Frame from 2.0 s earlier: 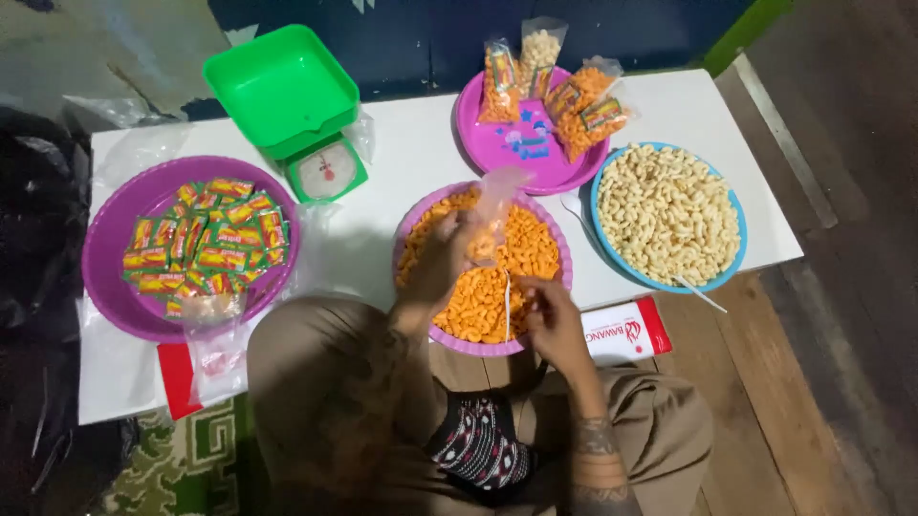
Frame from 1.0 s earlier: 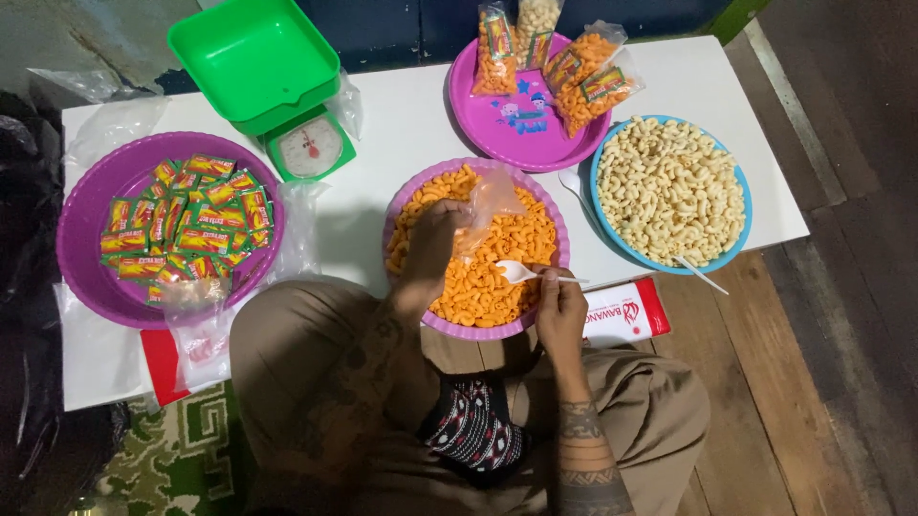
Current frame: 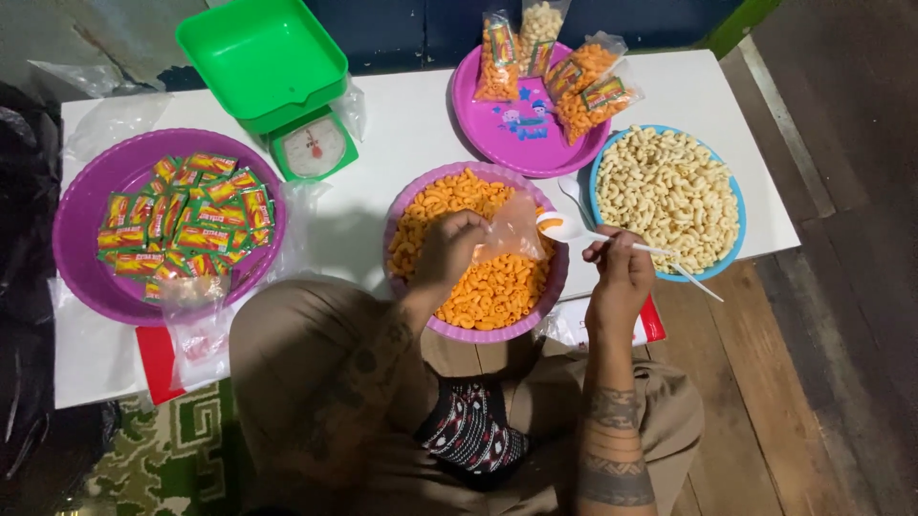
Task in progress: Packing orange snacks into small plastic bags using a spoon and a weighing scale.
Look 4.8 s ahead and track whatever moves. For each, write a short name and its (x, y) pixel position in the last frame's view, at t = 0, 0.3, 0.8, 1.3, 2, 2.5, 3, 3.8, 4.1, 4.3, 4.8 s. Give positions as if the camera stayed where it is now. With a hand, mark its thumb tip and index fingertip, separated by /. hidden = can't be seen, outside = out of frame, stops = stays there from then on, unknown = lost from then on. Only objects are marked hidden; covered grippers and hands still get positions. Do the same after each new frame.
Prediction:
small clear plastic bag of orange snacks: (511, 231) (513, 234) (516, 236) (518, 232) (509, 229) (515, 227) (489, 212) (508, 221) (509, 224) (511, 232) (518, 235)
white plastic spoon: (595, 236) (590, 242) (590, 241) (574, 237) (563, 240) (568, 236) (533, 272) (603, 244) (592, 229) (574, 235) (570, 239)
left hand: (488, 230)/(494, 227) (487, 231)/(497, 226) (491, 235)/(499, 230) (510, 238)/(507, 234) (506, 245)/(496, 222) (503, 234)/(505, 226) (475, 207)/(481, 204) (495, 225)/(496, 214) (495, 229)/(499, 221) (497, 233)/(503, 222) (505, 227)/(517, 222)
right hand: (627, 236)/(605, 232) (621, 236)/(599, 232) (617, 237)/(598, 238) (599, 227)/(574, 225) (576, 237)/(557, 230) (600, 237)/(580, 231) (532, 268)/(522, 266) (629, 239)/(607, 240) (614, 223)/(594, 221) (590, 225)/(569, 226) (582, 230)/(565, 230)

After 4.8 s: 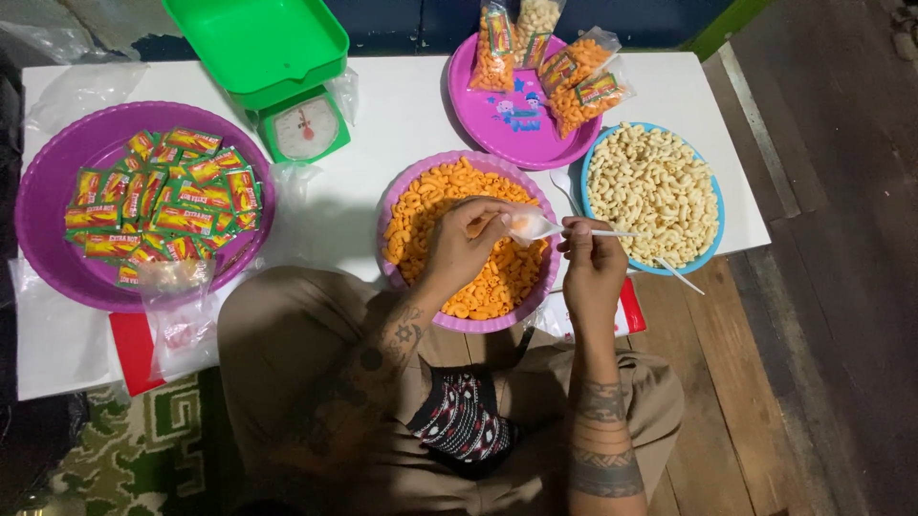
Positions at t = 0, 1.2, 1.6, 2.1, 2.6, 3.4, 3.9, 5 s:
small clear plastic bag of orange snacks: (519, 225) (510, 222) (506, 219) (507, 219) (520, 229) (526, 232) (522, 221) (513, 199)
white plastic spoon: (571, 231) (542, 230) (542, 233) (531, 237) (566, 229) (557, 237) (638, 246) (540, 280)
left hand: (507, 217)/(518, 212) (505, 227)/(509, 223) (497, 212)/(500, 206) (504, 217)/(513, 211) (485, 206)/(494, 196) (524, 284)/(518, 190) (499, 247)/(496, 220) (505, 235)/(486, 228)
right hand: (584, 222)/(566, 222) (550, 231)/(539, 221) (553, 226)/(536, 223) (515, 231)/(505, 228) (579, 225)/(565, 220) (568, 234)/(555, 225) (648, 240)/(636, 232) (550, 284)/(546, 277)

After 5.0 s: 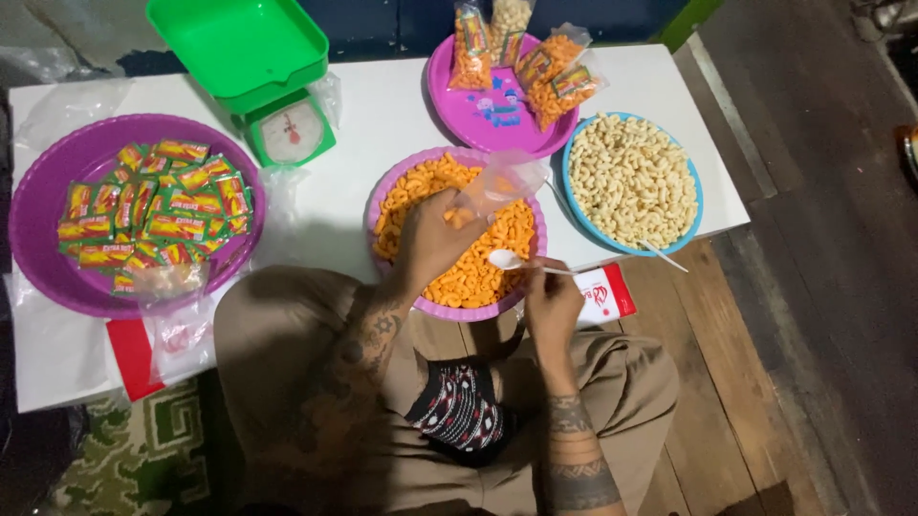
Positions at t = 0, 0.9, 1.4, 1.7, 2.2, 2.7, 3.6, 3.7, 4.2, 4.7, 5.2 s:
small clear plastic bag of orange snacks: (496, 186) (502, 203) (500, 207) (498, 186) (464, 195) (457, 184) (485, 197) (488, 195) (498, 203) (492, 195) (471, 200)
white plastic spoon: (528, 265) (611, 241) (590, 216) (624, 225) (562, 239) (511, 257) (575, 236) (592, 226) (584, 206) (580, 205) (525, 251)
left hand: (491, 221)/(472, 216) (487, 225)/(465, 233) (493, 232)/(476, 225) (487, 221)/(472, 192) (482, 188)/(467, 225) (470, 191)/(460, 223) (477, 224)/(464, 231) (476, 224)/(467, 229) (487, 230)/(485, 225) (491, 221)/(465, 228) (470, 186)/(475, 223)
right hand: (538, 267)/(533, 262) (622, 233)/(617, 234) (591, 213)/(588, 214) (647, 224)/(633, 220) (585, 232)/(573, 232) (521, 256)/(512, 256) (606, 233)/(585, 233) (624, 225)/(603, 222) (610, 202)/(594, 199) (608, 205)/(591, 200) (530, 244)/(527, 246)

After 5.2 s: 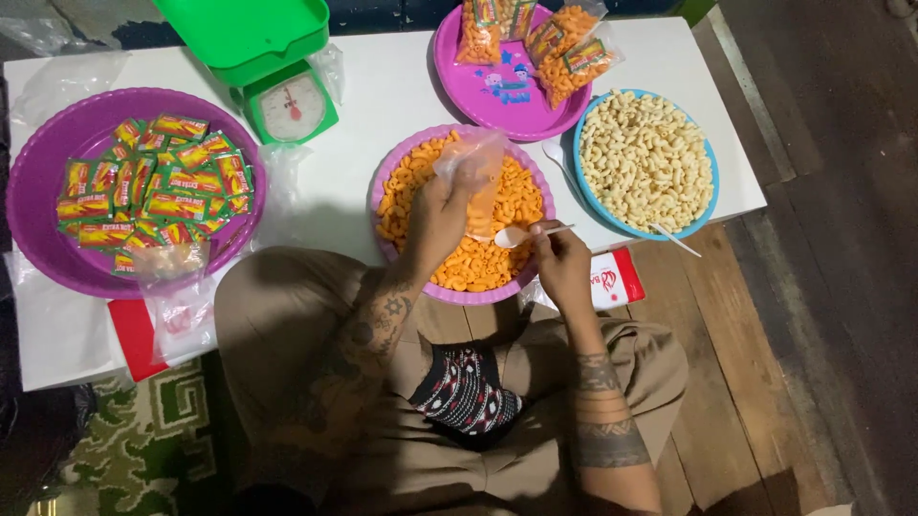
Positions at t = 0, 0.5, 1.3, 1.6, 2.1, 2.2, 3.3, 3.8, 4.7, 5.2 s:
small clear plastic bag of orange snacks: (476, 179) (480, 190) (487, 197) (517, 192) (520, 190) (519, 191) (517, 200) (520, 205) (479, 228) (519, 198)
left hand: (475, 164)/(480, 203) (482, 176)/(473, 208) (500, 199)/(489, 181) (498, 193)/(493, 188) (511, 197)/(506, 190) (509, 193)/(508, 187) (503, 201)/(487, 166) (506, 215)/(494, 218) (524, 192)/(512, 182) (527, 216)/(511, 182)
right hand: (537, 226)/(534, 228) (547, 221)/(539, 243) (496, 206)/(499, 212) (533, 193)/(527, 200) (547, 190)/(538, 204) (543, 195)/(536, 211) (538, 198)/(525, 216) (602, 177)/(583, 169) (488, 235)/(487, 240) (533, 213)/(525, 223)

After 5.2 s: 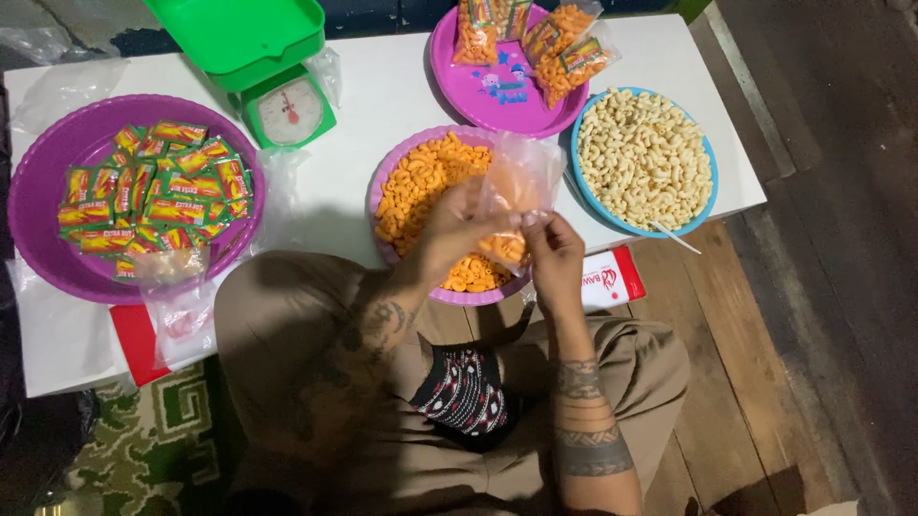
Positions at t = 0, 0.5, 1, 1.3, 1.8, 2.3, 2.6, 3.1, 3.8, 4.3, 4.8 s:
small clear plastic bag of orange snacks: (516, 201) (513, 210) (524, 228) (529, 213) (521, 204) (544, 243) (630, 190) (769, 39) (708, 143) (626, 153) (568, 84)
left hand: (524, 218)/(508, 185) (490, 186)/(475, 170) (511, 227)/(515, 220) (509, 211)/(512, 203) (489, 206)/(493, 201) (525, 296)/(517, 265) (607, 252)/(586, 218) (726, 98)/(662, 91) (673, 166)/(615, 141) (585, 188)/(560, 154) (549, 141)/(536, 115)
right hand: (531, 215)/(523, 225) (528, 221)/(522, 233) (518, 196)/(519, 198) (546, 181)/(552, 164) (560, 196)/(571, 191) (543, 255)/(546, 256) (633, 204)/(633, 213) (774, 65)/(755, 80) (727, 177)/(710, 185) (648, 178)/(640, 189) (595, 101)/(588, 110)

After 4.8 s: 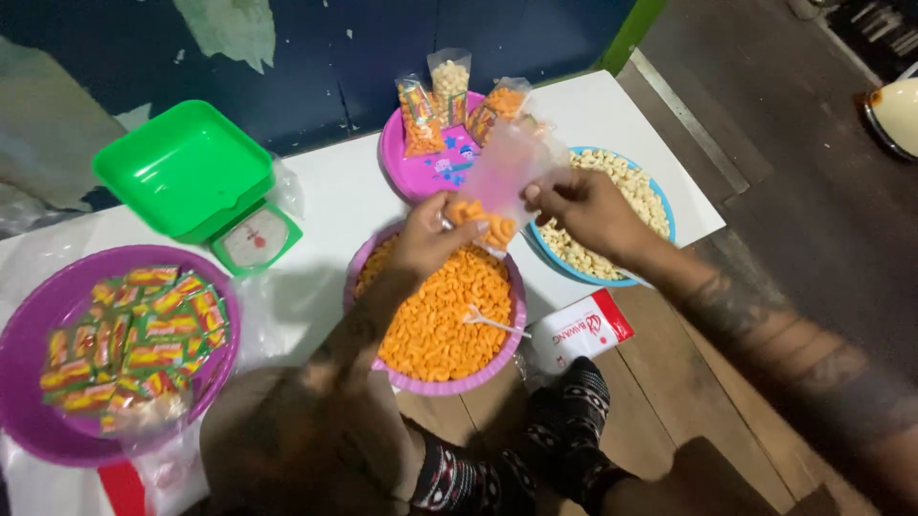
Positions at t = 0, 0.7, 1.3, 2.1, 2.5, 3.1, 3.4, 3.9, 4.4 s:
small clear plastic bag of orange snacks: (502, 183) (493, 300) (512, 312) (523, 293) (510, 237) (539, 246) (525, 265) (518, 256) (510, 255)
left hand: (494, 239)/(479, 214) (482, 294)/(488, 282) (486, 319)/(510, 321) (486, 268)/(500, 272) (501, 261)/(477, 218) (512, 257)/(486, 237) (477, 258)/(490, 259) (466, 243)/(476, 248) (456, 252)/(443, 251)
right hand: (529, 194)/(526, 199) (495, 301)/(492, 314) (547, 301)/(535, 295) (573, 341)/(567, 293) (527, 259)/(523, 259) (553, 270)/(551, 276) (525, 296)/(525, 293) (547, 279)/(552, 275) (510, 292)/(542, 253)

